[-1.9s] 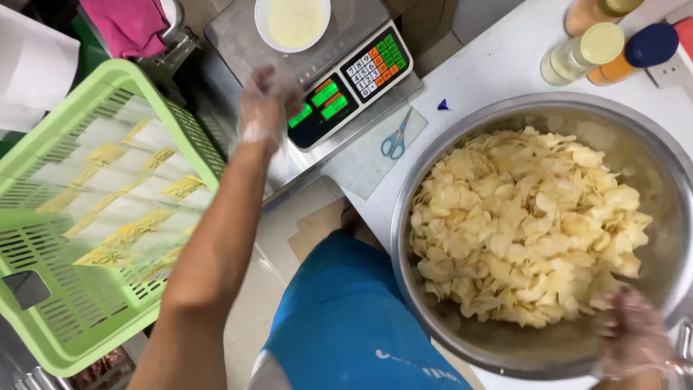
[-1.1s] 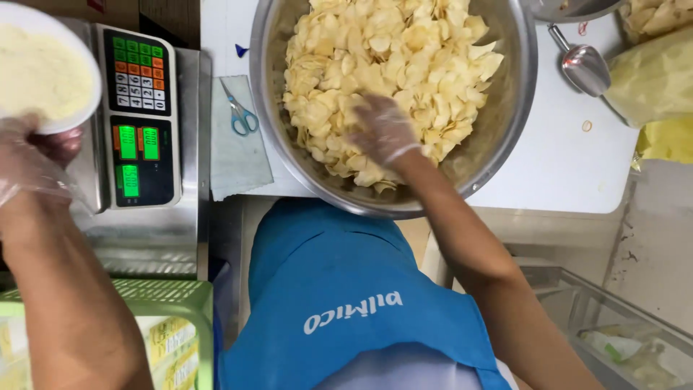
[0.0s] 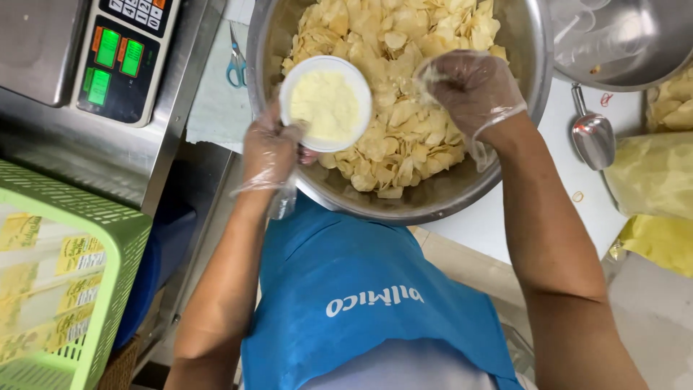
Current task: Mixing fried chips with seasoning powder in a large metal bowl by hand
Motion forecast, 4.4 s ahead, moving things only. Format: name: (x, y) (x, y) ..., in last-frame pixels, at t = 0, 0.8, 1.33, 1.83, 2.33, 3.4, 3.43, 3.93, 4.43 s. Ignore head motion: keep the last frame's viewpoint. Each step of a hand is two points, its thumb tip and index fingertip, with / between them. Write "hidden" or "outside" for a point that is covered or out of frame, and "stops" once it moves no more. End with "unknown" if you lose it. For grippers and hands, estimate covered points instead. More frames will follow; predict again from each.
small white bowl of seasoning powder: (326, 103) (271, 84) (285, 83) (211, 76) (248, 77) (270, 96) (268, 94) (285, 99) (340, 95)
pile of fried chips: (395, 81) (395, 81) (395, 81) (395, 81) (395, 81) (391, 77) (391, 80) (385, 83) (379, 76)
left hand: (306, 127)/(287, 89) (269, 119)/(248, 71) (282, 115)/(256, 68) (223, 117)/(203, 69) (243, 119)/(230, 80) (256, 131)/(240, 98) (255, 130)/(238, 97) (263, 136)/(252, 98) (315, 124)/(309, 78)
right hand: (432, 81)/(418, 82) (424, 82)/(406, 92) (357, 71)/(354, 73) (405, 116)/(397, 110) unknown

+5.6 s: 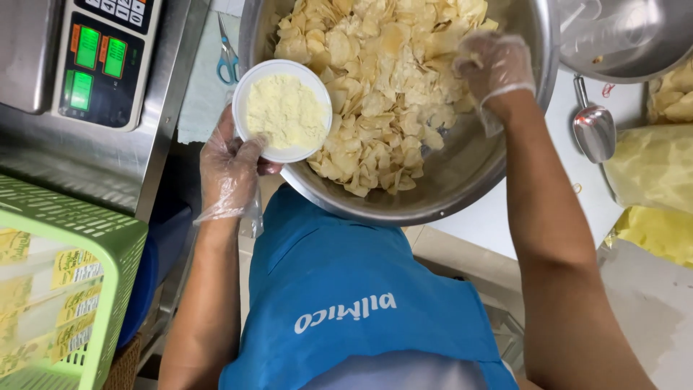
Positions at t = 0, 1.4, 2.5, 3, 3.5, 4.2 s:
small white bowl of seasoning powder: (283, 110) (375, 132) (263, 127) (294, 103) (404, 98) (299, 115)
pile of fried chips: (381, 76) (381, 76) (369, 83) (386, 82) stops
left hand: (260, 144)/(246, 95) (344, 148)/(344, 103) (249, 156)/(227, 121) (273, 126)/(257, 89) (373, 118)/(374, 74) (281, 147)/(259, 102)
right hand: (463, 68)/(459, 48) (405, 114)/(390, 109) outside (430, 106)/(431, 73) (390, 128)/(386, 95) outside

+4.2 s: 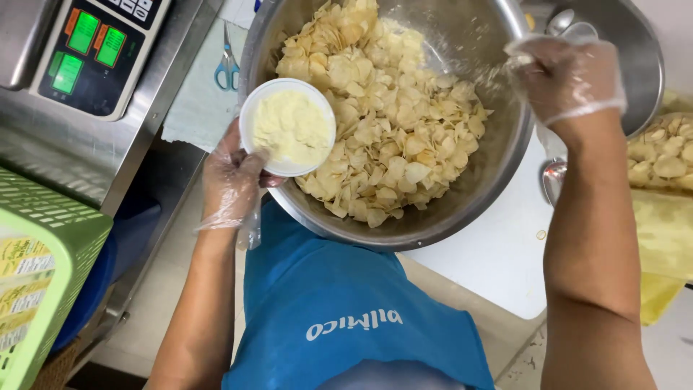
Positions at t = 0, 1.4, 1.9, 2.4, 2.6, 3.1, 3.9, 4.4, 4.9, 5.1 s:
small white bowl of seasoning powder: (288, 127) (328, 105) (296, 124) (235, 132) (230, 129) (227, 119) (233, 125) (243, 122) (257, 127) (292, 118)
pile of fried chips: (379, 114) (379, 114) (379, 114) (371, 102) (377, 98) (381, 103) (387, 112) (389, 107) (378, 112) (378, 112)
left hand: (266, 156)/(249, 108) (296, 126)/(295, 79) (273, 152)/(258, 107) (216, 161)/(200, 118) (208, 158)/(186, 114) (201, 147)/(182, 112) (203, 151)/(182, 114) (218, 152)/(200, 111) (234, 158)/(219, 108) (265, 144)/(256, 98)
right hand: (531, 49)/(510, 54) (346, 126)/(333, 99) (384, 30)/(358, 35) (359, 55)/(364, 65) (288, 120)/(290, 76) (429, 68)/(430, 38) (387, 174)/(372, 135) (313, 187)/(310, 168) (330, 90)/(333, 72) (303, 151)/(297, 121)

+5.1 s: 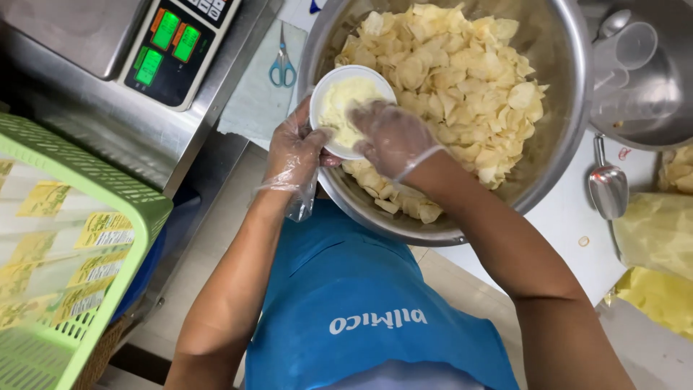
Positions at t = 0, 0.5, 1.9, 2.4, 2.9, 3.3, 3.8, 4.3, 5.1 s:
small white bowl of seasoning powder: (353, 110) (319, 104) (315, 112) (305, 98) (293, 108) (283, 107) (305, 108) (391, 120) (327, 106)
pile of fried chips: (439, 106) (439, 106) (428, 110) (418, 106) (428, 93) (428, 95) (427, 106) stops
left hand: (328, 133)/(320, 91) (303, 136)/(281, 89) (287, 129)/(274, 94) (281, 121)/(272, 80) (270, 133)/(260, 94) (261, 134)/(250, 93) (280, 128)/(262, 93) (359, 129)/(366, 90) (300, 133)/(293, 85)
right hand: (359, 143)/(354, 114) (425, 93)/(409, 97) (468, 121)/(446, 125) (467, 175)/(469, 136) (417, 143)/(415, 112) (385, 59)/(397, 50) (389, 177)/(393, 155) (395, 143)/(395, 119) (512, 126)/(494, 119)

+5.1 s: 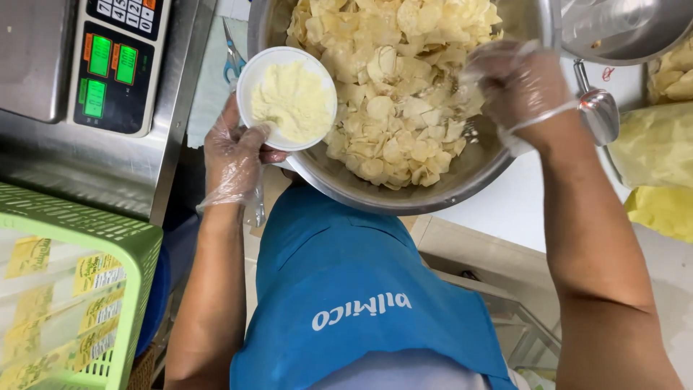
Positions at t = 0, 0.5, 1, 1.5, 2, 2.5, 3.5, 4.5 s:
small white bowl of seasoning powder: (287, 99) (294, 96) (274, 97) (266, 98) (298, 97) (348, 110) (380, 104) (288, 107)
pile of fried chips: (392, 76) (392, 76) (390, 70) (383, 62) (378, 70) stops
left hand: (266, 133)/(246, 85) (271, 129)/(256, 82) (256, 126)/(235, 89) (251, 125)/(223, 89) (276, 126)/(253, 85) (324, 127)/(315, 89) (354, 126)/(349, 82) (265, 140)/(248, 96)
right hand: (481, 75)/(461, 72) (481, 56)/(475, 77) (557, 5)/(500, 10) (403, 39)/(390, 24) (399, 136)/(394, 113) (357, 119)/(352, 91) (362, 124)/(362, 86) (471, 39)/(458, 40)

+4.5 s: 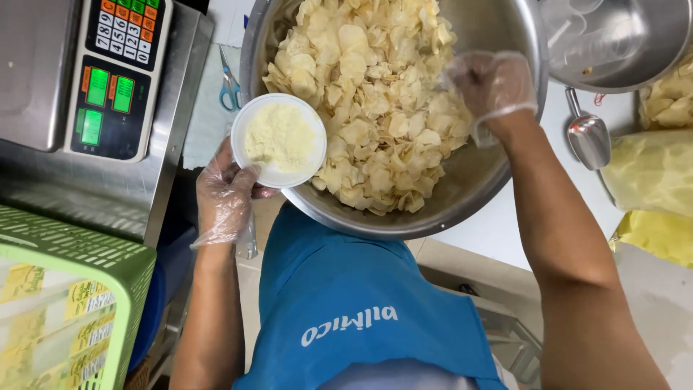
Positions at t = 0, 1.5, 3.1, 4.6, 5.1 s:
small white bowl of seasoning powder: (278, 140) (318, 115) (173, 151) (395, 117) (410, 126)
pile of fried chips: (368, 97) (388, 104) (380, 101) (382, 107) (382, 107)
left hand: (255, 172)/(239, 130) (291, 141)/(277, 100) (171, 179)/(138, 164) (385, 146)/(366, 107) (385, 143)/(375, 102)
right hand: (458, 75)/(446, 75) (431, 155)/(437, 132) (435, 137)/(430, 133) (473, 144)/(479, 81) (440, 125)/(441, 118)

